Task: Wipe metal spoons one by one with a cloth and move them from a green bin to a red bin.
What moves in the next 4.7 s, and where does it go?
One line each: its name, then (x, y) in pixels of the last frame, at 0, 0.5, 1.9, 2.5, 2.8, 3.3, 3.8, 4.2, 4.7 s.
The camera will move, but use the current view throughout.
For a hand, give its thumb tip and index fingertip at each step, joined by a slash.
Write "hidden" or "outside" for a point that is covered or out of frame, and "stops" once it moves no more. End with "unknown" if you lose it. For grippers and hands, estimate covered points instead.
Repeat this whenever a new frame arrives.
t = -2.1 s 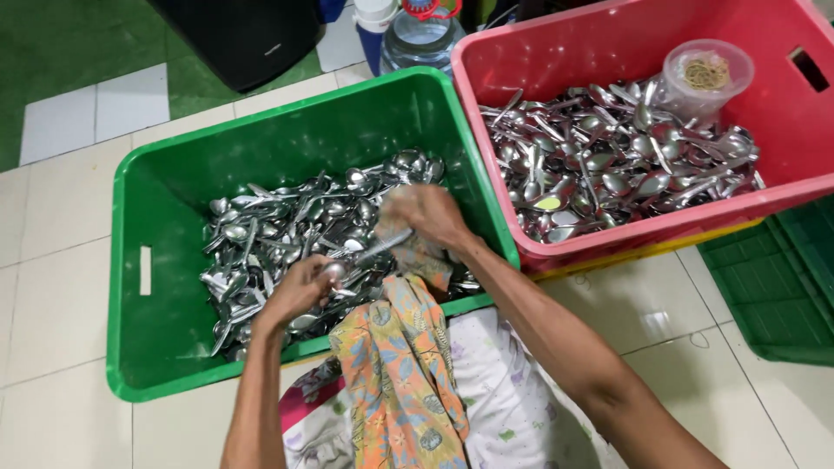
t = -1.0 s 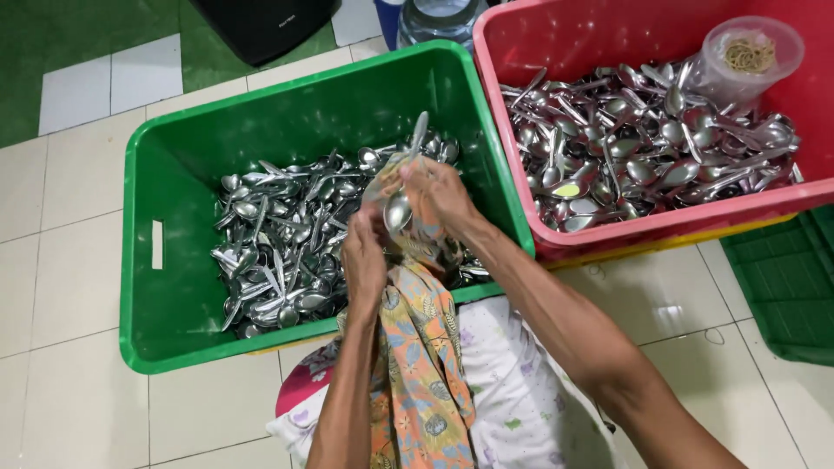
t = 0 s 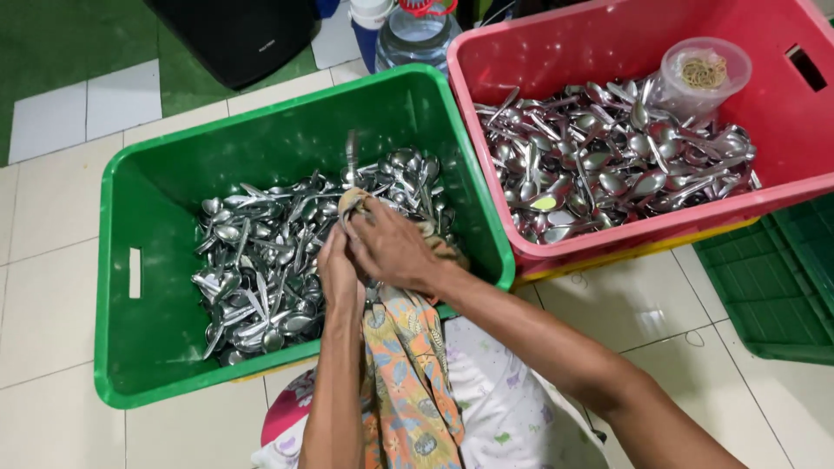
orange patterned cloth: (405, 354) (401, 353) (389, 355) (391, 310) (391, 313) (400, 353) stops
metal spoon: hidden hidden hidden hidden (302, 203) (315, 210) (334, 221) (354, 232) (355, 220)
left hand: (343, 231)/(350, 215) (340, 224)/(346, 225) (272, 220)/(278, 220) (298, 231)/(293, 232) (306, 226)/(304, 230) (367, 226)/(371, 220) (366, 238)/(382, 244) (360, 246)/(365, 235) (371, 242)/(382, 238)
right hand: (355, 240)/(358, 227) (354, 233)/(371, 224) (395, 217)/(404, 184) (388, 189)/(391, 181) (386, 214)/(392, 175) (379, 218)/(381, 191) (378, 206)/(388, 186) (374, 216)/(376, 189) (383, 215)/(377, 196)

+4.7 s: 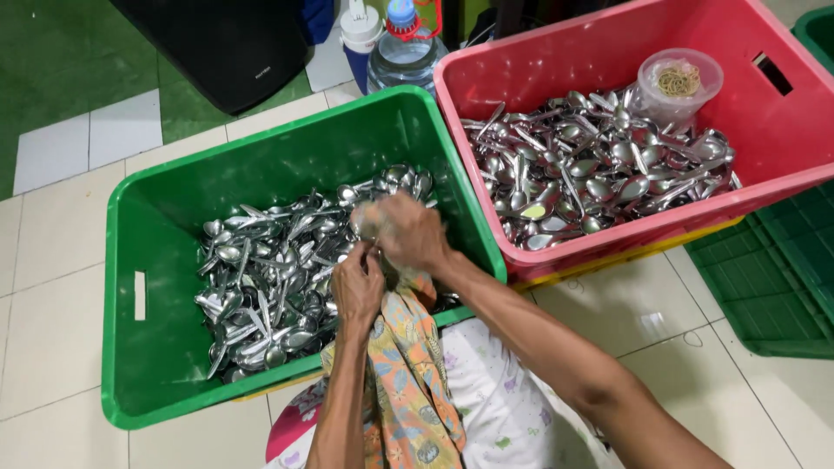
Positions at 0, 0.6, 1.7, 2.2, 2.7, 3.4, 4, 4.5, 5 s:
orange patterned cloth: (408, 362) (403, 357) (394, 363) (391, 368) (396, 367) (390, 374) (401, 346) stops
metal spoon: (356, 233) (356, 218) hidden (346, 264) (335, 266) (317, 267) (421, 159) (413, 166) (412, 164)
left hand: (372, 253)/(383, 249) (355, 247)/(366, 233) (341, 235)/(325, 230) (296, 247)/(296, 244) (294, 269)/(299, 272) (314, 270)/(316, 281) (400, 308)/(393, 309) (388, 276)/(375, 297) (372, 285)/(368, 243)
right hand: (383, 228)/(377, 210) (376, 200)/(379, 202) (355, 244)/(359, 223) (366, 272)/(371, 267) (368, 223)/(365, 209) (338, 288)/(338, 259) (409, 184)/(412, 187) (399, 189)/(404, 199) (396, 189)/(403, 200)

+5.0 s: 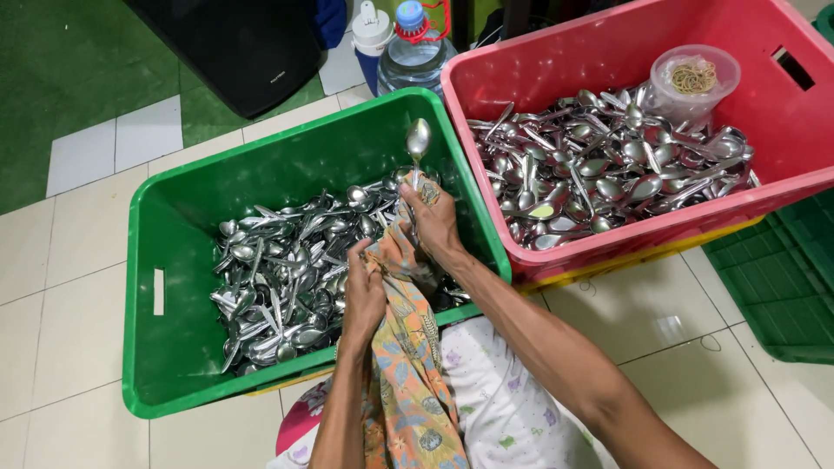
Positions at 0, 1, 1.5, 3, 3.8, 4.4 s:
orange patterned cloth: (408, 339) (410, 342) (403, 360) (401, 361) (406, 357) (409, 356)
metal spoon: (417, 160) (403, 166) (336, 227) (329, 240) (349, 235) (366, 230)
left hand: (378, 281)/(374, 239) (376, 264)/(370, 244) (347, 228)/(353, 217) (330, 243)/(342, 240) (368, 262)/(381, 251) (367, 245)/(383, 255)
right hand: (402, 185)/(408, 196) (393, 191)/(405, 205) (354, 264)/(368, 262) (372, 255)/(368, 248) (373, 237)/(379, 231) (362, 229)/(373, 226)

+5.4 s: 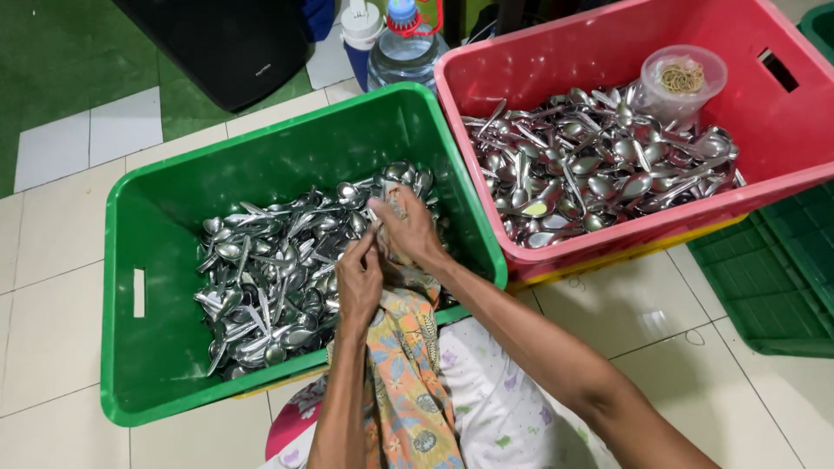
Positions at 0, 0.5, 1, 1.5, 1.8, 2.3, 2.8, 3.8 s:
orange patterned cloth: (404, 354) (404, 361) (394, 374) (379, 382) (374, 368) (389, 319) (373, 318) (374, 298)
metal spoon: (374, 232) (369, 231) (345, 249) (309, 260) (243, 230) hidden hidden hidden
left hand: (370, 254)/(376, 228) (372, 231)/(355, 230) (299, 219)/(300, 205) (251, 231)/(265, 226) (219, 226)/(234, 219) (365, 224)/(372, 220) (303, 200)/(315, 218) (336, 220)/(328, 228)
right hand: (366, 206)/(377, 193) (363, 235)/(364, 245) (367, 253)/(377, 271) (343, 272)/(353, 262) (349, 275)/(358, 266) (391, 176)/(377, 169) (384, 230)/(388, 231) (417, 140)/(414, 149)

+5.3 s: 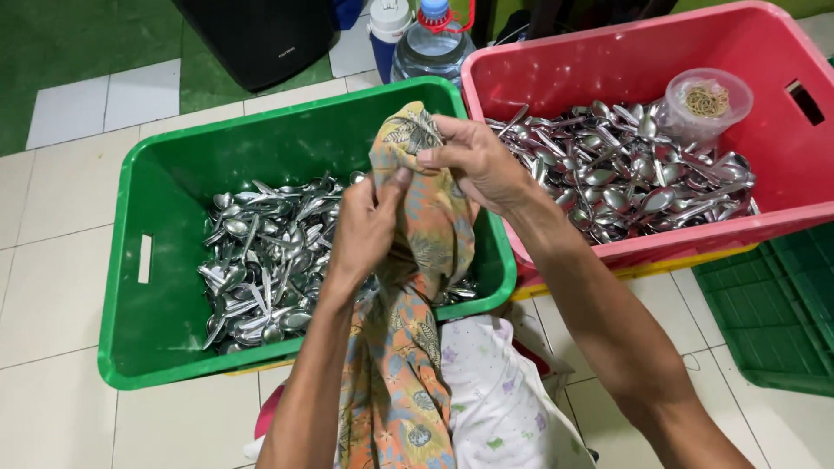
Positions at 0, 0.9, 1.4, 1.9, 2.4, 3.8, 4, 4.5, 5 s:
orange patterned cloth: (410, 287) (411, 329) (405, 318) (405, 311) (400, 314) (410, 349) (411, 348) (408, 353) (410, 355)
left hand: (401, 176)/(403, 209) (393, 269)/(387, 269) (287, 249)/(267, 254) (286, 243)/(260, 252) (269, 250)/(269, 259) (385, 249)/(392, 254) (384, 249)/(393, 254) (391, 253)/(400, 260) (395, 255)/(400, 264)
right hand: (422, 165)/(409, 135) (429, 189)/(440, 167) (401, 225)/(407, 188) (401, 226)/(405, 191) (398, 229)/(402, 195) (405, 219)/(407, 196) (407, 218)/(411, 176) (407, 222)/(407, 200) (406, 222)/(410, 204)

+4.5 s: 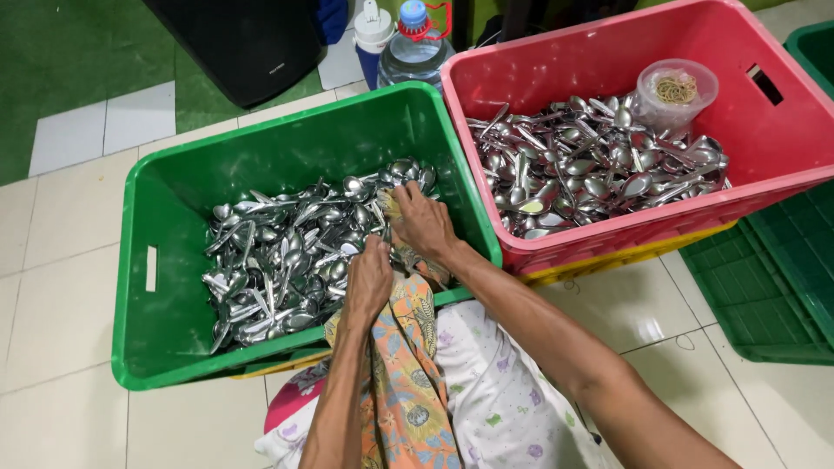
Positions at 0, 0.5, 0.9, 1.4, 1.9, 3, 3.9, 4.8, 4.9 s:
left hand: (382, 247)/(391, 255) (386, 249)/(391, 257) (384, 251)/(394, 254) (388, 252)/(393, 258) (380, 248)/(391, 257) (367, 244)/(375, 243) (377, 248)/(384, 250) stops
right hand: (397, 219)/(396, 198) (396, 219)/(399, 201) (398, 211)/(401, 194) (397, 212)/(401, 195) (409, 206)/(410, 183) (386, 225)/(371, 204) (412, 201)/(412, 192) (412, 171)/(397, 180) (403, 187)/(397, 190)

